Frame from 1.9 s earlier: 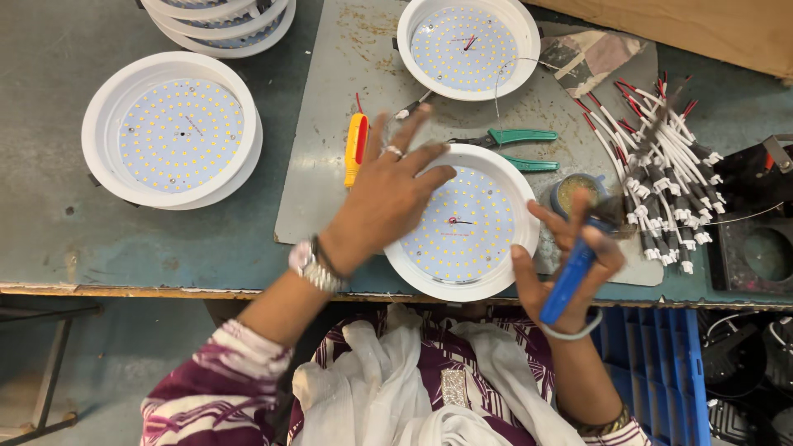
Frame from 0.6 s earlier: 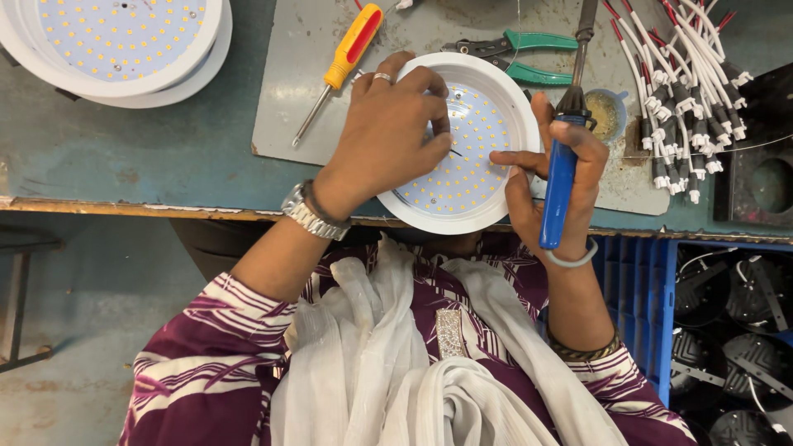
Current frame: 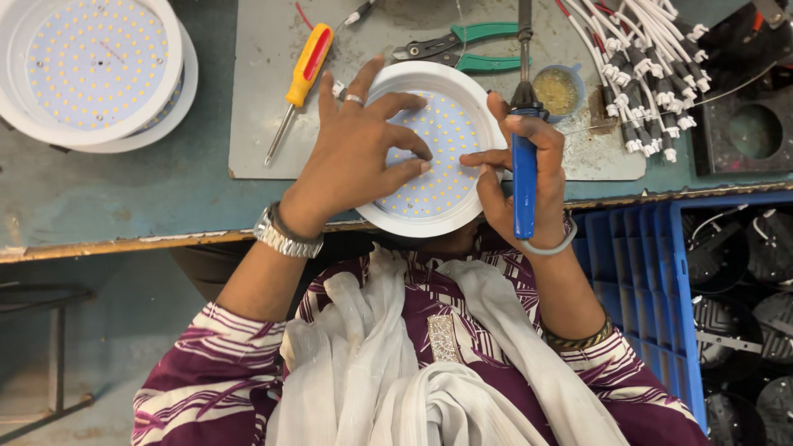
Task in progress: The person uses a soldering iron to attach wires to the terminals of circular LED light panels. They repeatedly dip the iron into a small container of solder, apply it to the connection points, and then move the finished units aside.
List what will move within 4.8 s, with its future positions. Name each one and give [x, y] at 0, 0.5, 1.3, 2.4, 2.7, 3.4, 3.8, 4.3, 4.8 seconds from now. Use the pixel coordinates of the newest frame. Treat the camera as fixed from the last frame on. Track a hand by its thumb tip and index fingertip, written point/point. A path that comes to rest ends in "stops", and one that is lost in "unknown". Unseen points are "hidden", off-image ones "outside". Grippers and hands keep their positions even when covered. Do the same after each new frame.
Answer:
blue-handled soldering iron: [525, 116] [583, 104] [614, 60] [571, 105] [549, 122] [537, 119] [555, 113] [674, 53] [662, 110]
round white LED panel: [424, 149] [423, 152] [426, 153] [443, 158] [451, 162] stops
small blue cup of flux: [556, 92] [556, 92] [557, 92] [501, 154] [490, 164] [475, 159] [486, 153] [582, 78] [553, 84]
left hand: [421, 170]/[421, 163] [425, 167]/[418, 160] [418, 165]/[409, 163] [434, 174]/[433, 166] [442, 175]/[441, 171] [451, 170]/[447, 161] [450, 166]/[446, 163] [437, 162]/[429, 169] [433, 166]/[424, 174]
right hand: [486, 166]/[516, 120] [518, 151]/[576, 112] [534, 123]/[603, 63] [495, 194]/[554, 113] [491, 201]/[532, 127] [486, 202]/[519, 127] [498, 195]/[543, 116] [570, 116]/[663, 54] [666, 143]/[698, 88]

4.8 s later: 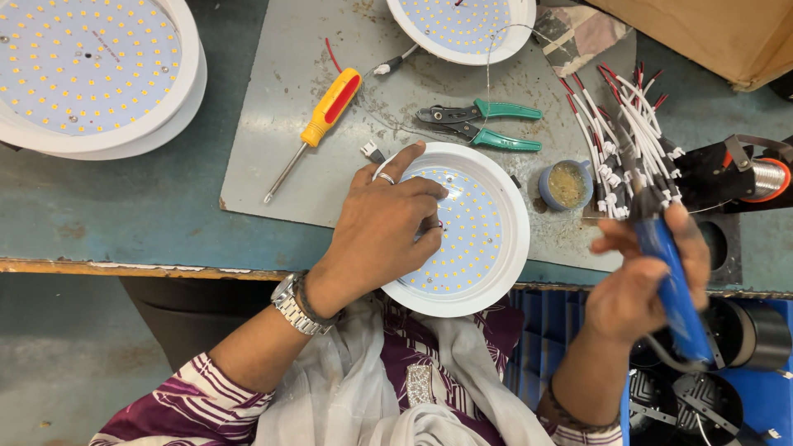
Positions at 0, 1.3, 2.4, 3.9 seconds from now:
blue-handled soldering iron: [652, 229] [607, 264] [604, 257] [625, 273]
left hand: [432, 230]/[421, 236] [433, 229]/[427, 232] [433, 230]/[429, 232] [418, 240]/[412, 228]
right hand: [654, 262]/[682, 216] [615, 253]/[610, 254] [606, 241]/[599, 240] [606, 256]/[599, 246]

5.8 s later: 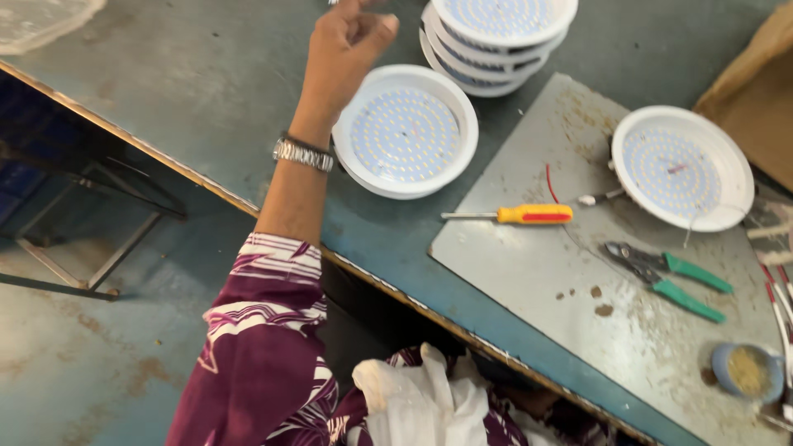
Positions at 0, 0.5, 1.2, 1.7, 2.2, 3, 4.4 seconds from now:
blue-handled soldering iron: hidden outside outside outside [658, 391] [645, 392] [650, 397]
round white LED panel: [680, 167] [690, 175] [651, 165] [587, 363] [594, 366] [584, 362] [599, 359]
left hand: [403, 12]/outside [632, 235]/[656, 203] [578, 198]/[630, 181] [497, 389]/[528, 378] [566, 380]/[554, 356] [600, 342]/[570, 326] [571, 361]/[576, 355]

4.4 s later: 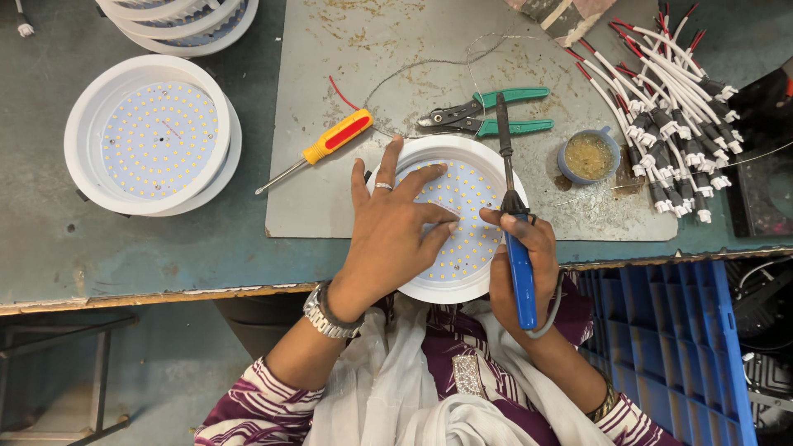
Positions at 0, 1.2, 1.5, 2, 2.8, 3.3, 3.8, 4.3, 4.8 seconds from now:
blue-handled soldering iron: [514, 221] [658, 160] [641, 145] [640, 146] [639, 148] [644, 146] [586, 197] [579, 193] [570, 193]
round white LED panel: [446, 219] [456, 194] [455, 189] [455, 189] [460, 204] [463, 225] [473, 222] stops
small blue cup of flux: [589, 157] [589, 157] [589, 157] [589, 157] [578, 157] [587, 164] [508, 229] [491, 222] [490, 223]
left hand: [448, 231]/[451, 224] [444, 207]/[441, 202] [446, 201]/[443, 197] [445, 198]/[447, 189] [445, 216]/[436, 214] [451, 230]/[448, 226] [468, 229]/[466, 219] [474, 221]/[477, 211] [474, 222]/[478, 209]
right hand: [506, 247]/[508, 218] [622, 190]/[651, 154] [577, 182]/[630, 148] [557, 192]/[626, 152] [553, 193]/[627, 151] [560, 184]/[639, 136] [519, 264]/[572, 210] [516, 257]/[558, 208] [511, 257]/[550, 208]

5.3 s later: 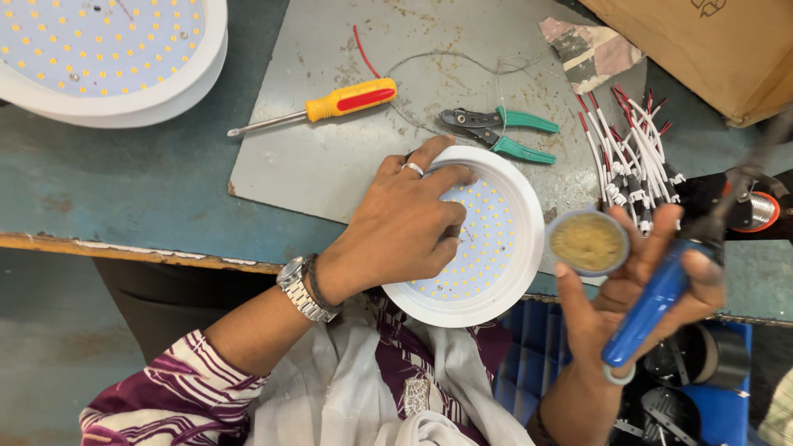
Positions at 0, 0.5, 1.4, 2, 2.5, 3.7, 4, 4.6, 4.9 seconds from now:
blue-handled soldering iron: [694, 245] [652, 229] [631, 266] [608, 299] [566, 294] [564, 295] [562, 294] [568, 297] [573, 297]
round white LED panel: [456, 235] [449, 237] [445, 225] [431, 226] [437, 234] stops
small blue cup of flux: [587, 243] [574, 225] [563, 236] stops
left hand: [446, 238]/[449, 229] [437, 239]/[433, 232] [429, 229]/[422, 223] [413, 231]/[405, 225] [419, 236]/[412, 231] stops
right hand: [550, 269]/[666, 269] [544, 246]/[633, 238] [619, 306]/[647, 265] [621, 320]/[612, 286] [564, 281]/[557, 272] [559, 279]/[553, 268] [554, 277]/[547, 268] [565, 282]/[556, 274] [578, 285]/[567, 278]

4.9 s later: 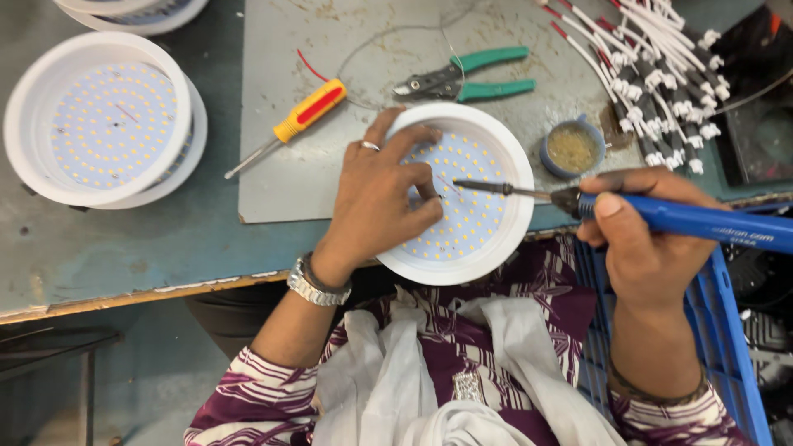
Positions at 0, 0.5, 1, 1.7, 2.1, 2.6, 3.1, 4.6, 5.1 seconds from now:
blue-handled soldering iron: [610, 208] [639, 206] [637, 199] [550, 155] [488, 144] [495, 139] [496, 143] stops
round white LED panel: [447, 193] [376, 158] [381, 160] [381, 160] [400, 190] [411, 190] [410, 186] [414, 176] [412, 176]
yellow and red screwdriver: [286, 129] [286, 129] [286, 129] [318, 106] [338, 86] [324, 63] stops
left hand: [430, 207]/[420, 204] [367, 168]/[360, 163] [389, 284]/[372, 223] [306, 141]/[311, 109] [349, 104]/[344, 90] [391, 197]/[401, 183] [406, 198]/[399, 189] [422, 195]/[414, 188] [421, 195]/[410, 191]
right hand: [608, 192]/[599, 191] [648, 195]/[646, 188] [650, 187]/[639, 180] [550, 177]/[547, 137] [470, 187]/[479, 139] [478, 187]/[487, 142] [486, 189]/[489, 144] stops

